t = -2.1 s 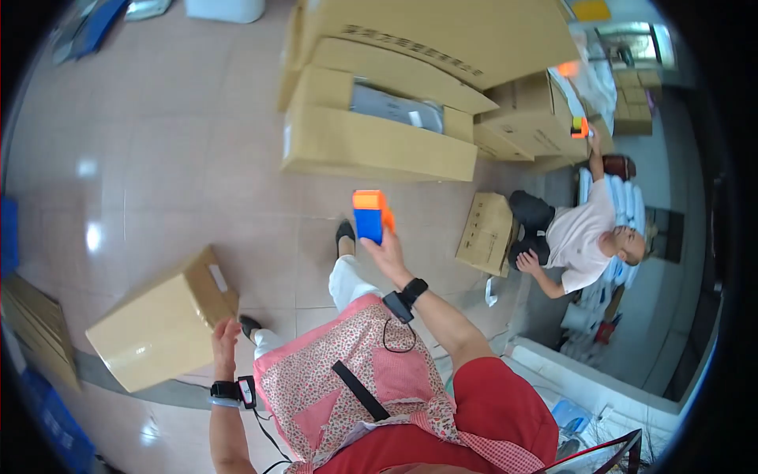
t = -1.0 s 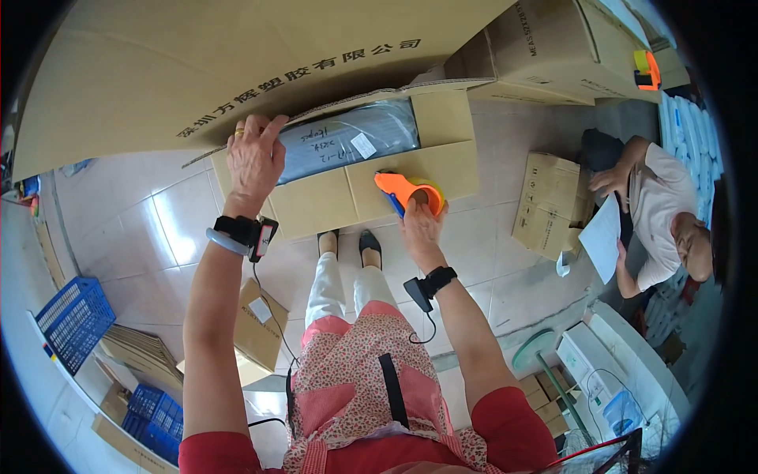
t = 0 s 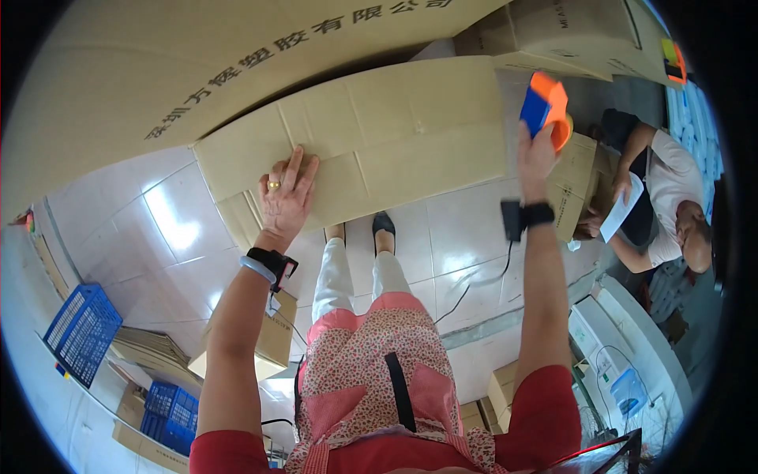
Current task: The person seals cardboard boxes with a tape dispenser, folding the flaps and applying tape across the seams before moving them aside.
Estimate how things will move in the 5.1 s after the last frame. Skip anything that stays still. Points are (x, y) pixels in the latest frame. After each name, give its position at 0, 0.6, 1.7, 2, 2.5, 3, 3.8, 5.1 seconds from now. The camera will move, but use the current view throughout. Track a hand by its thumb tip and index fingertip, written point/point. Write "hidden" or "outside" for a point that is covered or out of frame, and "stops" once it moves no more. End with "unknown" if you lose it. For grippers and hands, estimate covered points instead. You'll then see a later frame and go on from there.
orange and blue tape dispenser: (545, 109) (526, 116) (410, 271) (394, 256) (320, 302) (297, 282) (311, 280) (351, 293)
long cardboard box with gray goods: (353, 148) (349, 152) (336, 254) (323, 255) (306, 255) (293, 259) (293, 259) (322, 259)
left hand: (307, 185)/(315, 159) (216, 171)/(211, 187) (218, 243)/(216, 245) (222, 248)/(214, 244) (230, 243)/(211, 234) (246, 264)/(240, 250) (189, 249)/(194, 246) (214, 242)/(201, 234)
right hand: (518, 125)/(541, 125) (512, 114)/(520, 118) (408, 291)/(415, 268) (390, 280)/(398, 262) (333, 321)/(327, 294) (304, 300)/(309, 281) (319, 295)/(324, 280) (358, 308)/(360, 285)

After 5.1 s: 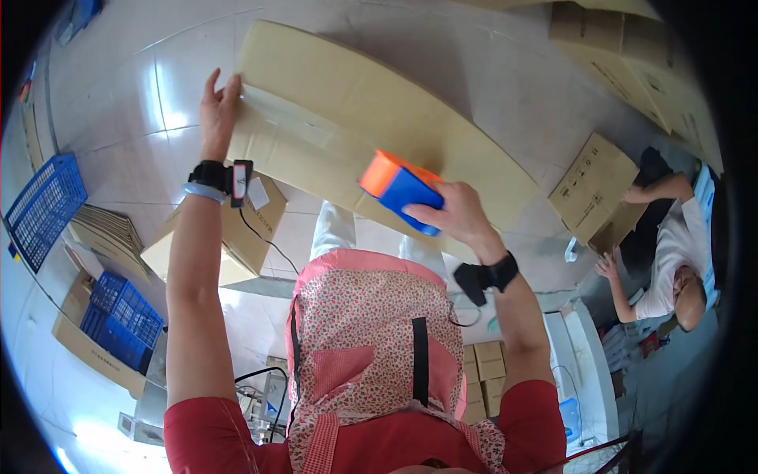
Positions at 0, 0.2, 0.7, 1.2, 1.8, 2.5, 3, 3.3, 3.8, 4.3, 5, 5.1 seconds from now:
orange and blue tape dispenser: (403, 191) (486, 235) (500, 241) (486, 231) (508, 235) (478, 219) (519, 223) (517, 223) (440, 271) (421, 284) (400, 285) (401, 279)
long cardboard box with gray goods: (379, 136) (382, 146) (368, 150) (376, 147) (387, 144) (358, 144) (363, 149) (370, 145) (356, 107) stops
left hand: (237, 78)/(222, 71) (236, 76)/(222, 69) (227, 76)/(207, 67) (469, 195)/(487, 163) (466, 189)/(481, 158) (466, 194)/(481, 160) (415, 163)/(431, 128) (231, 74)/(211, 52) (490, 253)/(486, 250) (535, 179)/(530, 170) (526, 149)/(516, 139) (525, 119)/(521, 105)
right hand: (409, 212)/(415, 185) (493, 253)/(497, 237) (507, 256)/(511, 244) (502, 252)/(507, 240) (520, 252)/(524, 242) (471, 228)/(482, 229) (506, 223)/(508, 230) (507, 223)/(504, 230) (449, 305)/(452, 298) (432, 310)/(435, 301) (409, 307)/(408, 300) (410, 302)/(409, 296)

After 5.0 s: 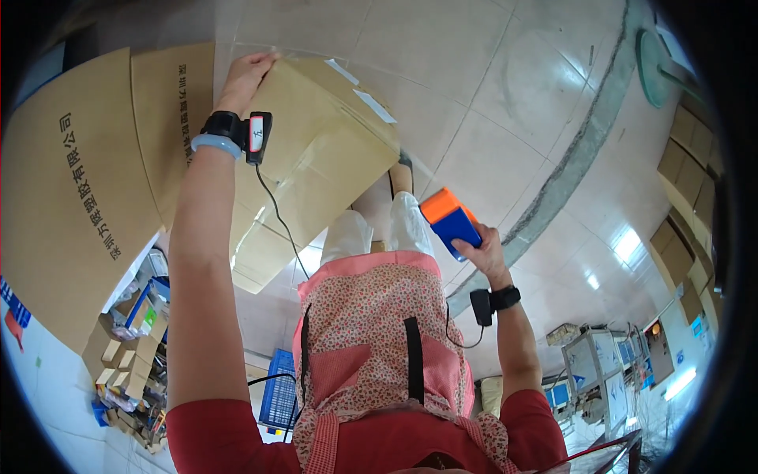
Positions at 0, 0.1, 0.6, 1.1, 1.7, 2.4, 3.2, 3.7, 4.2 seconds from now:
orange and blue tape dispenser: (452, 223) (447, 217) (424, 168) (344, 174) (340, 181) (352, 174) (281, 307) (292, 322) (300, 309)
left hand: (276, 55)/(278, 60) (247, 63)/(241, 63) (283, 60)/(278, 52) (310, 62)/(303, 53) (297, 55)/(298, 54) (212, 108)/(218, 97) (243, 295)/(252, 292) (166, 237)/(170, 234) (177, 224)/(181, 220)
right hand: (454, 243)/(460, 232) (450, 238)/(457, 228) (411, 181)/(430, 178) (344, 202)/(349, 186) (395, 122)/(389, 114) (354, 229)/(349, 194) (271, 347)/(275, 334) (276, 351)/(282, 343) (284, 338)/(290, 330)

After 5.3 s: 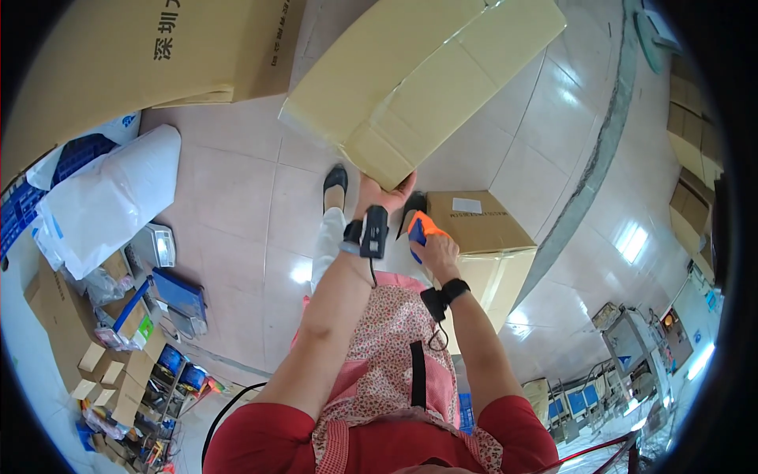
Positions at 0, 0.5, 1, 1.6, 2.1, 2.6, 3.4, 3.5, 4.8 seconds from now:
orange and blue tape dispenser: (424, 235) (427, 232) (455, 275) (441, 239) (482, 253) (531, 24) hidden hidden hidden
long cardboard box with gray goods: (420, 83) (428, 74) (470, 117) (502, 81) stops
long cardboard box with black goods: (148, 53) (148, 53) (148, 53) (148, 53) (148, 53) (148, 53) outside outside (241, 7)
left hand: (361, 157)/(393, 153) (277, 100)/(265, 93) (354, 186)/(366, 164) (337, 193)/(338, 190) (102, 207)/(99, 191) unknown
right hand: (413, 241)/(428, 235) (419, 247)/(435, 243) (466, 282)/(463, 286) (457, 233)/(449, 242) (476, 246)/(476, 244) outside/(533, 8) unknown

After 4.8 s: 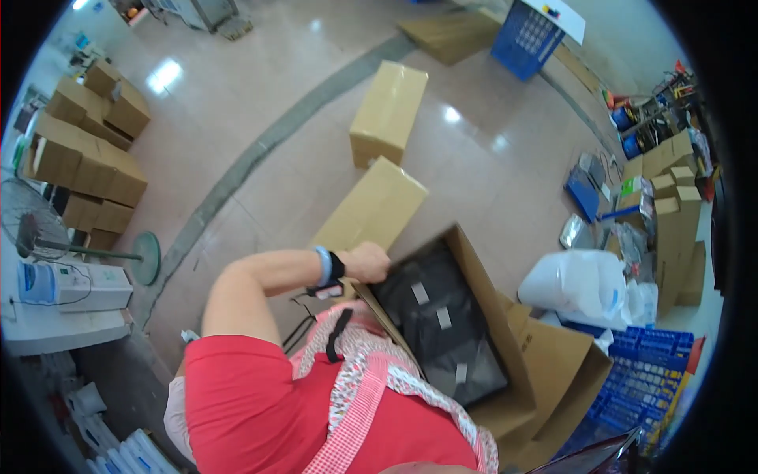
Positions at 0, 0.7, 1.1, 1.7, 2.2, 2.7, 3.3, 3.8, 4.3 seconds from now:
orange and blue tape dispenser: hidden hidden hidden hidden hidden (567, 343) (511, 206) (430, 94) (406, 89)
long cardboard box with black goods: (448, 332) (448, 295) (449, 291) (463, 305) (460, 303) (441, 282) (351, 205) (350, 206) (363, 212)
left hand: (381, 273)/(374, 270) (334, 287)/(320, 289) (349, 269)/(332, 269) (389, 292)/(373, 287) (344, 325)/(328, 328) (316, 366)/(303, 372) (305, 320)/(303, 335) (321, 300)/(332, 325) (356, 284)/(354, 293)
right hand: (480, 411)/(487, 419) (533, 376)/(541, 383) (514, 384)/(522, 392) (529, 389)/(530, 397) (542, 374)/(549, 382) (561, 325)/(569, 327) (445, 116)/(458, 115) (417, 96)/(431, 98) (423, 107)/(417, 98)

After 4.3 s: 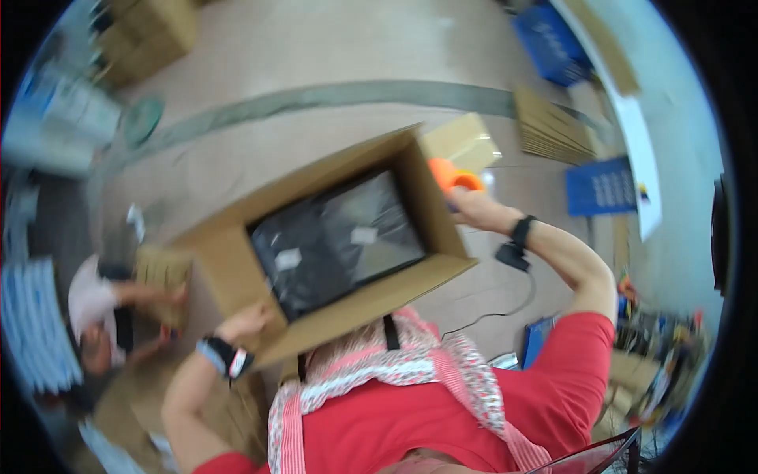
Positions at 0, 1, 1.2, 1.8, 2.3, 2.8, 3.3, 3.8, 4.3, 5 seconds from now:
orange and blue tape dispenser: (455, 185) (385, 219) (390, 216) (483, 177) (450, 179) (450, 184) (439, 158) (385, 203) (292, 263) (301, 255)
long cardboard box with black goods: (332, 246) (320, 266) (323, 266) (327, 249) (318, 239) (324, 247) (327, 252) (321, 244) (313, 251) (313, 251)
left hand: (275, 316)/(270, 319) (240, 304)/(208, 290) (246, 327)/(221, 297) (281, 329)/(268, 313) (270, 275)/(249, 254) (262, 226)/(255, 215) (285, 260)/(268, 237) (215, 283)/(198, 292) (230, 280)/(219, 280) (227, 282)/(235, 288)
right hand: (454, 216)/(457, 202) (402, 253)/(400, 236) (412, 243)/(409, 226) (471, 189)/(481, 179) (430, 191)/(446, 187) (431, 194)/(445, 191) (435, 184)/(447, 177) (392, 212)/(397, 202) (304, 266)/(304, 258) (315, 259)/(319, 254)

